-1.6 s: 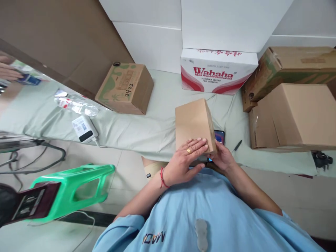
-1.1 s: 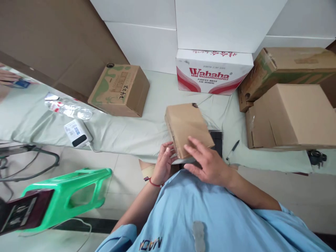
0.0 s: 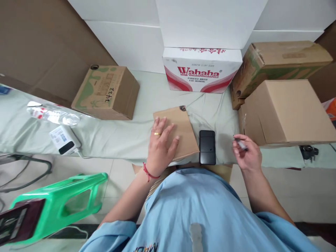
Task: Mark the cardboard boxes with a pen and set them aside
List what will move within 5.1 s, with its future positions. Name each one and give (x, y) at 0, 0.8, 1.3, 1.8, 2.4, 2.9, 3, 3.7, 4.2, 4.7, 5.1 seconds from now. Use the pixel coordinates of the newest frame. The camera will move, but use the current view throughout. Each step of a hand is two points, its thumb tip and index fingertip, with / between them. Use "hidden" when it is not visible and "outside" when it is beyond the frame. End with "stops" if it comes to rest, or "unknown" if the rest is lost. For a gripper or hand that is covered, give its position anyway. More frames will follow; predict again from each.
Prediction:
pen with black tip: (240, 144) (196, 105) (189, 105) (190, 106) (190, 106) (193, 106) (193, 107) (223, 139) stops
black smartphone: (207, 147) (207, 147) (207, 147) (207, 147) (207, 147) (207, 147) (207, 147) (207, 147) (200, 142) (206, 141) (183, 118)
left hand: (177, 137)/(176, 125) (187, 134)/(185, 119) (188, 134)/(185, 118) (189, 134)/(185, 119) (189, 134)/(185, 120) (189, 135)/(185, 120) (189, 135)/(185, 120) (188, 135)/(184, 120) stops
right hand: (238, 139)/(233, 137) (183, 104)/(184, 107) (182, 106)/(183, 108) (184, 105)/(184, 106) (186, 105)/(186, 106) (189, 107)/(189, 109) (189, 107)/(189, 109) (226, 142)/(227, 135) (202, 155)/(213, 144) (206, 147)/(218, 139) (185, 131)/(200, 116)

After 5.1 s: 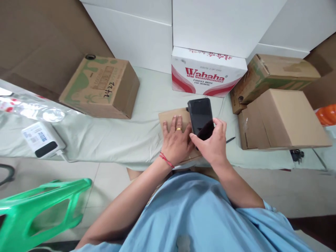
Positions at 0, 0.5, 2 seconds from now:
small plain brown cardboard box: (180, 134) (174, 128) (169, 138)
black smartphone: (202, 120) (192, 120) (214, 144)
left hand: (192, 137)/(189, 123) (192, 141)/(192, 123) (181, 148)/(152, 126)
right hand: (193, 133)/(210, 118) (184, 135)/(201, 117) (194, 161)/(181, 149)

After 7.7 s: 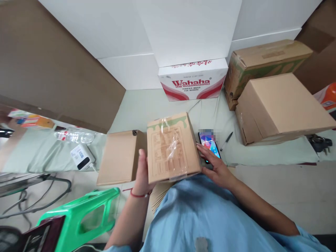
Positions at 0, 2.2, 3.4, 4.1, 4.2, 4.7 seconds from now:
green-printed coconut cardboard box: (173, 148) (176, 145) (169, 151) (171, 153) (172, 153) (179, 152)
right hand: (200, 168)/(196, 146) (216, 158)/(208, 136) (201, 147)/(199, 142) (201, 154)/(195, 151) (199, 157)/(195, 152) (224, 146)/(221, 143)

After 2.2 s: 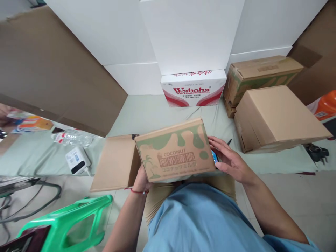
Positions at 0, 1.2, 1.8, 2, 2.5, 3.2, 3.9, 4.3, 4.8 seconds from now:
green-printed coconut cardboard box: (176, 150) (168, 156) (170, 159) (171, 158) (178, 157) stops
pen with black tip: (229, 142) (229, 142) (229, 142) (229, 142) (229, 142) (221, 143) (231, 132) (158, 129) (161, 127)
right hand: (215, 164)/(208, 142) (200, 153)/(198, 148) (200, 160)/(194, 157) (198, 163)/(194, 158) (223, 153)/(220, 149) (227, 145)/(223, 145) (229, 140)/(231, 140) (152, 135)/(151, 135) (157, 129)/(156, 131)

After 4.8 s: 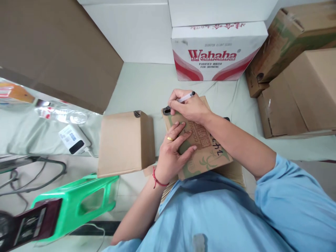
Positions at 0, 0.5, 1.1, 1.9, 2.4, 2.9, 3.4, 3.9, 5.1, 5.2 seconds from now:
small plain brown cardboard box: (126, 143) (126, 143) (126, 143) (126, 143) (126, 143) (126, 143) (126, 143) (126, 143) (131, 101) (128, 87)
green-printed coconut cardboard box: (197, 139) (197, 139) (197, 139) (197, 138) (197, 138) (197, 138) (197, 138) (196, 138) (194, 128) (194, 128)
pen with black tip: (183, 99) (179, 103) (179, 102) (185, 98) (179, 104) (224, 118) (248, 126) (258, 124) stops
left hand: (195, 146)/(192, 134) (194, 146)/(193, 135) (194, 146)/(193, 134) (195, 146)/(192, 134) (195, 146)/(192, 134) (195, 146)/(192, 134) (191, 146)/(185, 129) (190, 176)/(170, 153) (135, 112)/(136, 115) (135, 99)/(136, 101)
right hand: (170, 104)/(171, 107) (168, 107)/(167, 110) (168, 104)/(168, 108) (174, 102)/(178, 105) (170, 111)/(170, 113) unknown

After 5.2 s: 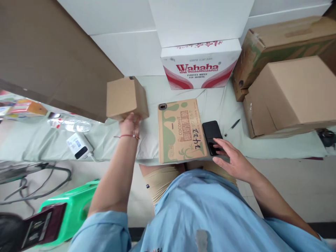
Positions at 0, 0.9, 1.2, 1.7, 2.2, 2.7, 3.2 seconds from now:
small plain brown cardboard box: (127, 99) (124, 91) stops
green-printed coconut cardboard box: (182, 131) (183, 129) (183, 129) (182, 131) (188, 129) (185, 129) hidden
black smartphone: (213, 137) (212, 132) (216, 132) (201, 117) (166, 123) (230, 109) (212, 132)
left hand: (132, 109)/(134, 110) (190, 151)/(191, 142) (190, 155)/(191, 145) (175, 147)/(165, 134) (167, 147)/(163, 139) (168, 150)/(164, 142) unknown
right hand: (213, 158)/(211, 140) (208, 144)/(220, 137) (209, 145)/(223, 133) (191, 134)/(208, 113) (158, 141)/(175, 118) (212, 121)/(236, 109) (211, 135)/(218, 129)

